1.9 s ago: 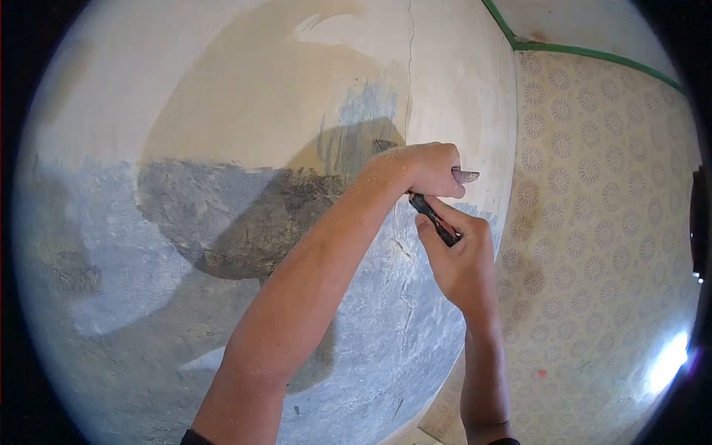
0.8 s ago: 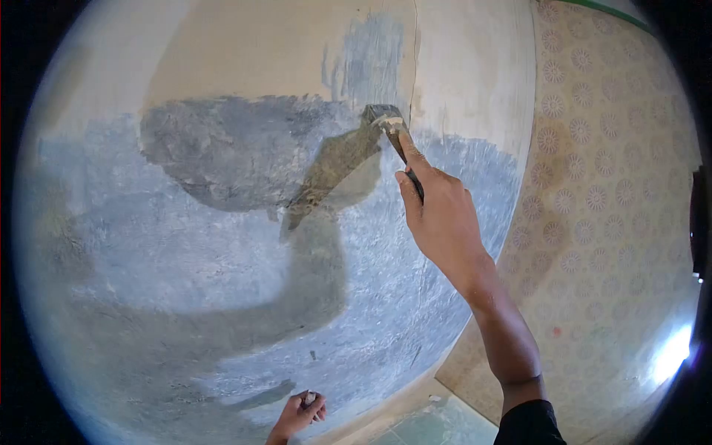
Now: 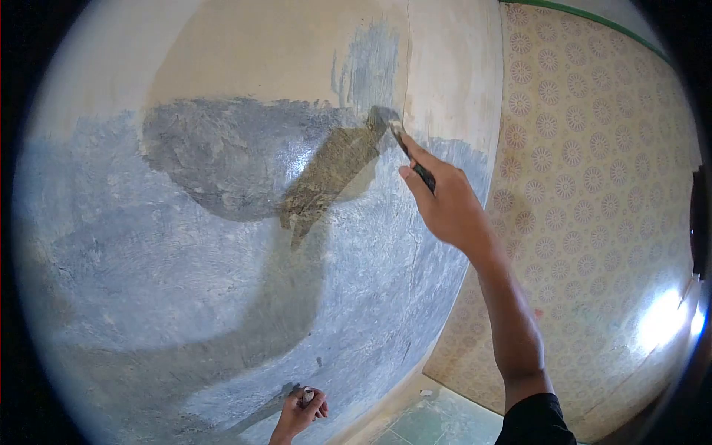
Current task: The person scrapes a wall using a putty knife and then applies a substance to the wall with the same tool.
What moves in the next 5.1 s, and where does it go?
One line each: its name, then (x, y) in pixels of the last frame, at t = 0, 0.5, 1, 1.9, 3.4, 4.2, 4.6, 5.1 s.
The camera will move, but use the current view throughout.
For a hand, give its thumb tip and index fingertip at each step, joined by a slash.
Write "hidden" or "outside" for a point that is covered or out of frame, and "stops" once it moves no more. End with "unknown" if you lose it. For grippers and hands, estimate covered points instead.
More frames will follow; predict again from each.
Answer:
putty knife with black and red handle: (406, 149) (418, 92) (408, 130) (420, 80) (415, 117) (416, 126) (418, 126) (416, 134)
left hand: (322, 396)/(323, 401) (330, 392)/(332, 397) (325, 396)/(326, 399) (313, 400)/(314, 403) (330, 403)/(331, 406) (330, 403)/(331, 407) (338, 400)/(339, 403) (331, 402)/(331, 405)
right hand: (409, 165)/(413, 135) (419, 115)/(420, 91) (412, 150)/(413, 124) (416, 106)/(417, 93) (416, 133)/(415, 104) (416, 143)/(417, 108) (418, 148)/(417, 115) (415, 155)/(415, 125)

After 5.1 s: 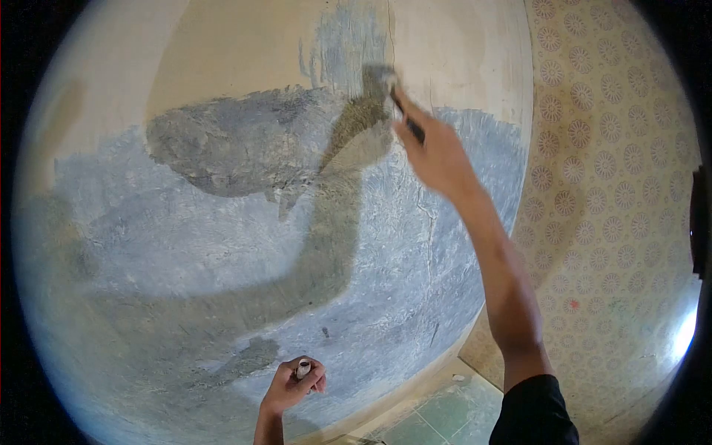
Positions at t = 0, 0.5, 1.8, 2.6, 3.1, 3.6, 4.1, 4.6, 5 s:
putty knife with black and red handle: (399, 103) (402, 87) (355, 348) (325, 381) (307, 400) (311, 394) (326, 377) (356, 345) (411, 231)
small scraper with paint-stained wooden handle: (303, 368) (298, 367) (299, 393) (296, 402) (294, 407) (290, 396) (297, 372) (336, 363) (466, 166)
left hand: (321, 370)/(323, 375) (314, 367)/(315, 372) (309, 391)/(308, 397) unknown
right hand: (397, 124)/(400, 95) (401, 100)/(405, 71) (374, 368)/(365, 348) unknown

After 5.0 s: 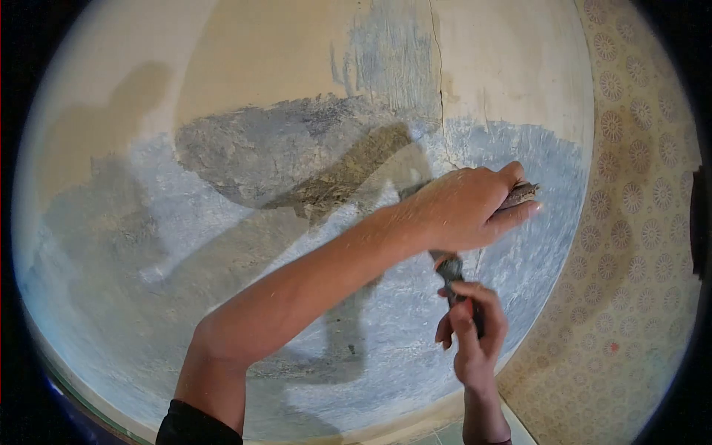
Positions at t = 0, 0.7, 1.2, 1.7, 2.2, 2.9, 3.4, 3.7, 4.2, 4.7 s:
putty knife with black and red handle: (447, 265) (428, 157) (408, 143) (408, 158) (401, 144) (381, 123) (389, 141) (392, 128) (387, 90) (386, 90)
small scraper with paint-stained wooden handle: (517, 195) (490, 117) (473, 96) (474, 106) (475, 89) (469, 73) (476, 88) (476, 74) (468, 40) (468, 44)
left hand: (534, 213)/(501, 207) (491, 131)/(462, 127) (471, 112)/(446, 112) (471, 112)/(447, 114) (465, 104)/(446, 109) (469, 86)/(444, 90) (474, 104)/(439, 105) (469, 88)/(445, 94) (468, 62)/(442, 70) (472, 62)/(446, 69)
right hand: (460, 309)/(454, 288) (462, 199)/(443, 189) (511, 150)/(446, 202) (525, 160)/(445, 211) (537, 146)/(444, 197) (498, 174)/(425, 208) (513, 150)/(435, 212) (537, 114)/(453, 187) (537, 72)/(457, 144) (530, 62)/(466, 142)

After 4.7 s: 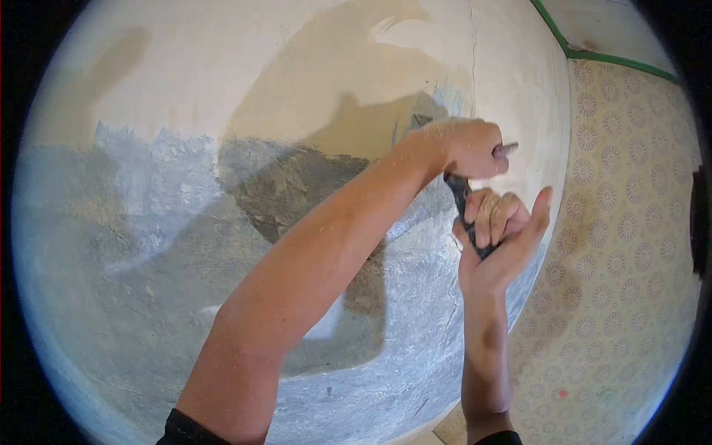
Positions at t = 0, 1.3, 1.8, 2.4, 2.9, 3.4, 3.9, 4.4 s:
putty knife with black and red handle: (456, 185) (465, 157) (463, 160) (470, 156) (481, 161) (484, 151) (410, 416) (419, 439)
small scraper with paint-stained wooden handle: (503, 150) (510, 123) (511, 128) (513, 123) (521, 128) (520, 114) (398, 375) outside
left hand: (503, 167)/(477, 164) (506, 140)/(483, 139) (507, 146)/(484, 144) (511, 139)/(490, 136) (517, 142)/(495, 139) (521, 133)/(498, 130) (414, 380)/(408, 377) outside
right hand: (559, 196)/(507, 240) (566, 159)/(520, 205) (563, 160)/(516, 205) (572, 154)/(526, 199) (576, 149)/(536, 195) (571, 151)/(536, 197) (441, 437)/outside (429, 442)/outside

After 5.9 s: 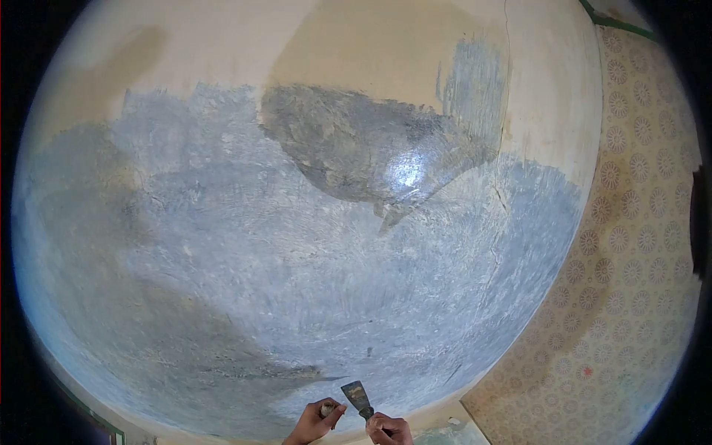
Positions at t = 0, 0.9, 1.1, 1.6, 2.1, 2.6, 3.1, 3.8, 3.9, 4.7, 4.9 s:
putty knife with black and red handle: (365, 408) (407, 386) (440, 354) (503, 206) (490, 181) (487, 176) (487, 185) (487, 171) (491, 173) (487, 159) (482, 172)
small scraper with paint-stained wooden handle: (327, 409) (429, 355) (473, 327) (539, 174) (528, 146) (531, 141) (531, 151) (529, 138) (533, 137) (527, 125) (525, 140)
left hand: (343, 408)/(341, 414) (440, 359)/(442, 351) (476, 335)/(461, 327) (531, 188)/(511, 180) (516, 157)/(504, 149) (518, 153)/(506, 149) (524, 158)/(508, 151) (524, 149)/(504, 141) (525, 151)/(507, 144) (522, 143)/(502, 135) (523, 147)/(502, 138)
right hand: (372, 426)/(381, 439) (442, 426)/(426, 422) (469, 420)/(453, 401) (564, 262)/(516, 276) (555, 217)/(520, 237) (534, 213)/(523, 237) (561, 215)/(523, 243) (561, 194)/(526, 228) (567, 196)/(532, 233) (570, 188)/(532, 225) (568, 192)/(526, 233)

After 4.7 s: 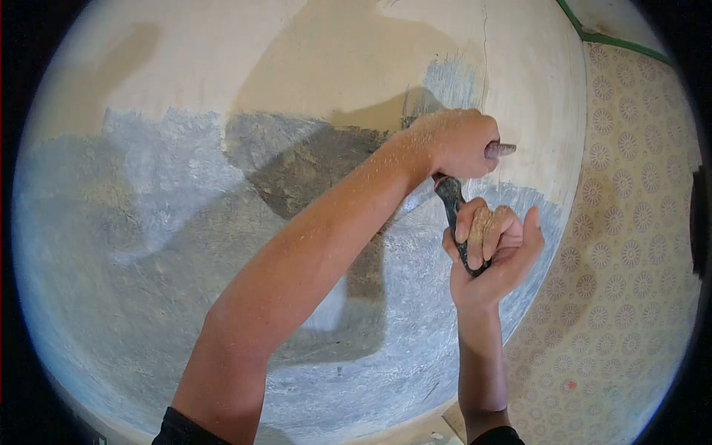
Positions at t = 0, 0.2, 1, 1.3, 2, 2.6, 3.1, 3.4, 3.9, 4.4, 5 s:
putty knife with black and red handle: (447, 188) (441, 202) (454, 161) (451, 160) (463, 156) (469, 151) (453, 163) (459, 144) (456, 145) (466, 127) (469, 113)
small scraper with paint-stained wooden handle: (498, 149) (495, 165) (508, 128) (504, 129) (511, 122) (513, 115) (506, 132) (511, 114) (509, 115) (513, 94) (515, 79)
left hand: (492, 168)/(472, 159) (493, 172)/(471, 162) (498, 148)/(483, 139) (498, 145)/(477, 136) (500, 140)/(488, 135) (504, 136)/(489, 128) (495, 135)/(481, 130) (498, 128)/(483, 121) (500, 127)/(487, 120) (502, 111)/(490, 104) (512, 99)/(496, 92)
right hand: (537, 217)/(493, 257) (534, 222)/(486, 265) (548, 186)/(502, 232) (547, 178)/(504, 222) (557, 180)/(514, 224) (567, 174)/(525, 218) (539, 176)/(501, 224) (554, 161)/(511, 212) (544, 161)/(505, 212) (560, 138)/(527, 187) (561, 119)/(530, 165)

